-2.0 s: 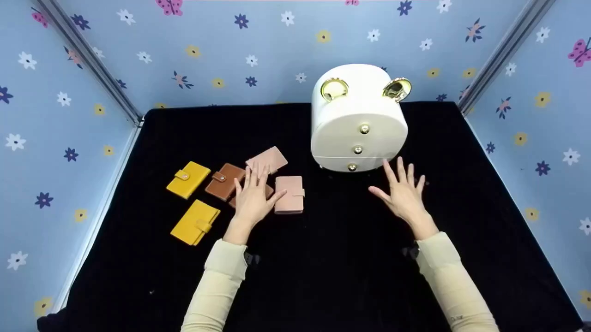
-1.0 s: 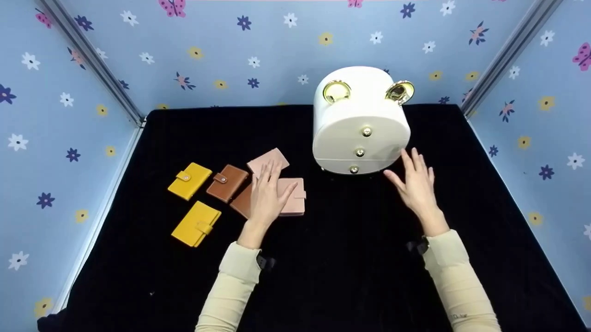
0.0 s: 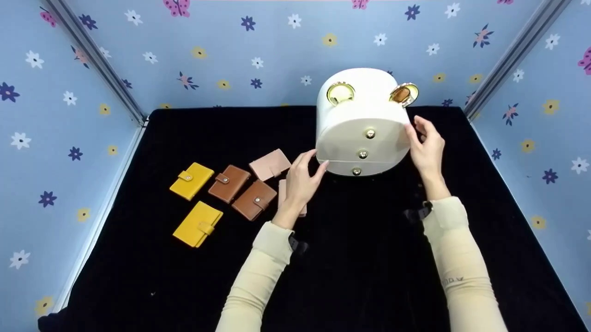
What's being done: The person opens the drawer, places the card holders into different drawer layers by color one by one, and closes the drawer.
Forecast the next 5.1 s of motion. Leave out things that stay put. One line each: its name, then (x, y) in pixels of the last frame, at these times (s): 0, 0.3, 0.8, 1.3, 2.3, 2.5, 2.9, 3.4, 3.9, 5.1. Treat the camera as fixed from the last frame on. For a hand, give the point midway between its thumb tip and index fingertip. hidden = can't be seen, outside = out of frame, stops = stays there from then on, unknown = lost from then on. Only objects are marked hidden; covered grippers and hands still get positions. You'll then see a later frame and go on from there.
white arched drawer with gold knob: (369, 132) (369, 132) (369, 132) (369, 130) (369, 130) (368, 131) (370, 140) (373, 155) (373, 161) (373, 164)
left hand: (316, 151) (327, 146) (348, 138) (363, 132) (366, 135) (366, 139) (368, 146) (371, 159) (371, 167) (339, 186)
right hand: (404, 116) (404, 107) (399, 99) stops

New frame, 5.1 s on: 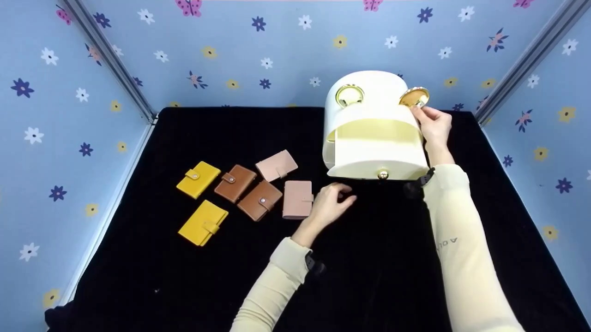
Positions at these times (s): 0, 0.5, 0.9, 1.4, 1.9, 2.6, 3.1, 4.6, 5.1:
pink card holder: (297, 199) (297, 199) (297, 199) (299, 196) (299, 196) (300, 195) (302, 187) (332, 130) (359, 117)
left hand: (346, 189) (319, 188) (303, 186) (297, 186) (296, 188) (293, 187) (296, 181) (325, 125) (350, 114)

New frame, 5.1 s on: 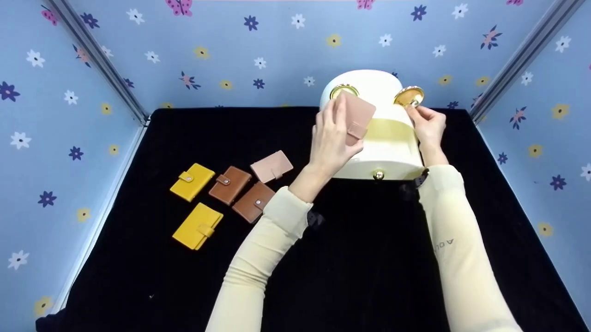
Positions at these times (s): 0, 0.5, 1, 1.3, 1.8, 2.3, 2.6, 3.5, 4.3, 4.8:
pink card holder: (354, 117) (373, 119) (379, 148) stops
left hand: (344, 114) (365, 116) (375, 124) (362, 124) (332, 126) (307, 129) (292, 133) (267, 154) (269, 162) (269, 161)

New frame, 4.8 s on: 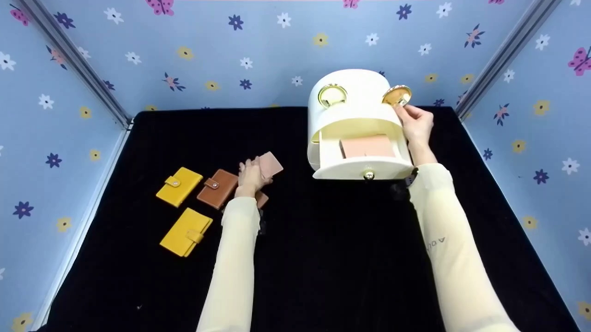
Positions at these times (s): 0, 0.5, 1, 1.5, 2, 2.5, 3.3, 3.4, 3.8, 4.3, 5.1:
pink card holder: (263, 168) (264, 167) (265, 161) (269, 156) (277, 153) (291, 150) (331, 131) (335, 131) (358, 127) (376, 127) (366, 145)
left hand: (258, 163) (259, 164) (260, 160) (263, 153) (269, 151) (284, 147) (321, 132) (325, 131) (348, 126) (363, 127) (371, 136)

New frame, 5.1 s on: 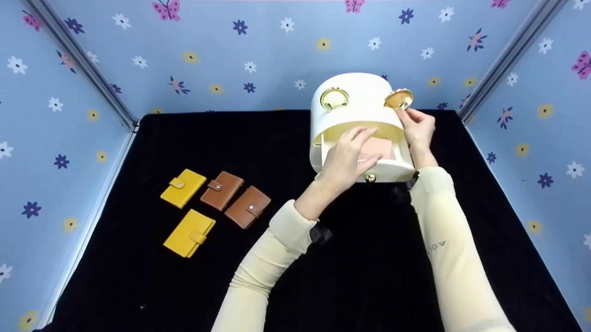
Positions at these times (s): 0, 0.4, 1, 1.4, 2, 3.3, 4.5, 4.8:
white arched drawer with gold knob: (370, 171) (370, 171) (370, 171) (368, 170) (367, 170) (362, 139) stops
left hand: (373, 138) (375, 150) (369, 174) (363, 180) (366, 180) (359, 150) (359, 149) (355, 155)

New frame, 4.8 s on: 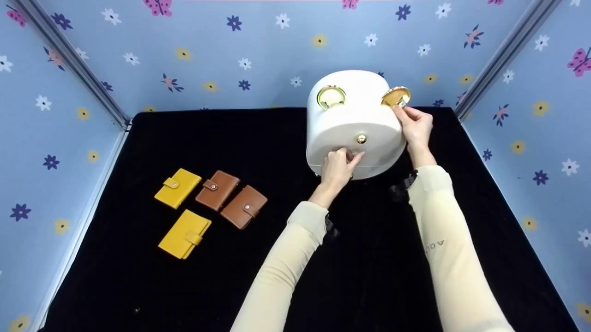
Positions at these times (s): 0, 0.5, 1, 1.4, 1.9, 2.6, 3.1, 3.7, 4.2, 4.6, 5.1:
white rectangular drawer with gold knob: (361, 158) (357, 158) (357, 158) (356, 161) (358, 169) (359, 184) (360, 187) stops
left hand: (352, 154) (348, 159) (350, 160) (350, 166) (355, 176) (358, 191) (360, 195) (359, 197) (345, 204) (325, 207) (300, 201)

